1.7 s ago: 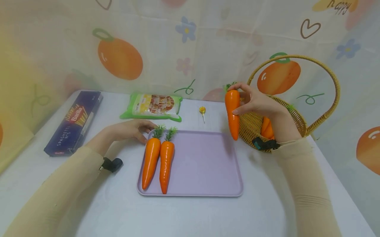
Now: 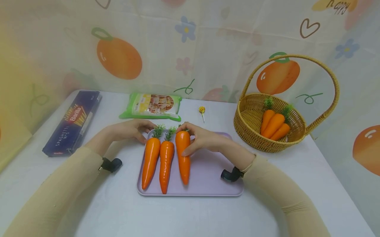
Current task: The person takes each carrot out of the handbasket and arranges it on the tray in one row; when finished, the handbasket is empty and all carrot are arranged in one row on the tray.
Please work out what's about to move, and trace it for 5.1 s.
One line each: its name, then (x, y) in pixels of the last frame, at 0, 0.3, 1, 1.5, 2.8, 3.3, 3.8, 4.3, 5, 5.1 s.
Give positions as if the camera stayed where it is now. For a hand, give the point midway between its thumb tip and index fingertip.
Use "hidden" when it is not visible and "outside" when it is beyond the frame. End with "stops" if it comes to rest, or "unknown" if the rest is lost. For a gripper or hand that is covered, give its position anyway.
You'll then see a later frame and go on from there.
orange toy carrot: (183, 156) (182, 160) (180, 164) stops
right hand: (176, 143) (175, 145) (174, 149) (174, 150) (177, 145) (181, 140) (192, 125) (210, 108) (240, 86) (244, 84)

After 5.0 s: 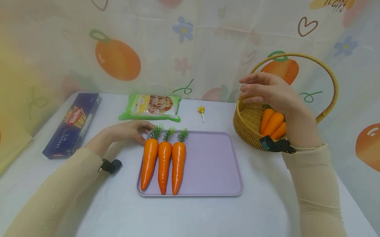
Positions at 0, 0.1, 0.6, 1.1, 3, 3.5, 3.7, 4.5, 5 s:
light orange toy carrot: (266, 118) (266, 118) (266, 118) (266, 118) (258, 117) (257, 117) (255, 118) stops
right hand: (238, 85) (243, 83) (264, 79) (272, 85) (266, 99) (257, 105) (251, 107) (246, 111) (247, 111)

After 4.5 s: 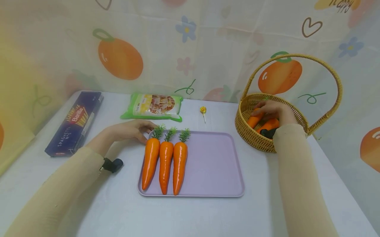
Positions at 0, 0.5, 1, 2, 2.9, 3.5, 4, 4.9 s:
light orange toy carrot: (255, 120) (255, 119) (259, 113) (249, 108) (222, 127) (208, 141) (200, 152) (195, 163)
right hand: (249, 112) (249, 112) (254, 102) (244, 93) (216, 113) (201, 125) (193, 135) (188, 146)

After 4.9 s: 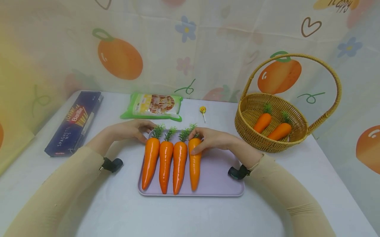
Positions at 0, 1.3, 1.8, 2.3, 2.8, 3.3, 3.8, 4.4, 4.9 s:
right hand: (187, 146) (187, 148) (187, 147) (190, 143) (198, 133) (219, 107) (243, 93) (260, 94) (264, 103)

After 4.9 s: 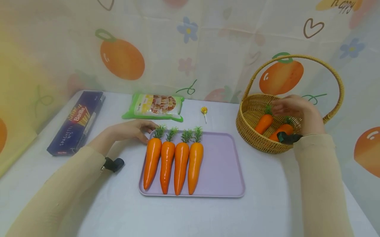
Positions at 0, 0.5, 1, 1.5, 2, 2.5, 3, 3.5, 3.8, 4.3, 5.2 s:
orange toy carrot: (264, 124) (264, 124) (262, 124) (261, 123) (262, 124) (262, 122) (261, 120) (267, 111) (267, 106) (254, 108) (226, 127)
right hand: (266, 104) (265, 114) (260, 119) (258, 121) (258, 123) (258, 116) (258, 114) (262, 102) (262, 97) (249, 100) (219, 113)

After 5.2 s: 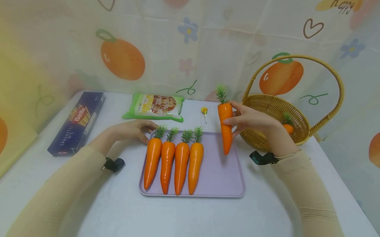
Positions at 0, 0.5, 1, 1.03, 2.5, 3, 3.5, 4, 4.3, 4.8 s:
orange toy carrot: (226, 127) (216, 138) (213, 149) (213, 149) (212, 166) stops
right hand: (220, 113) (209, 125) (207, 135) (207, 136) (205, 151) (207, 152) (209, 150) (217, 136) (223, 123) (247, 106)

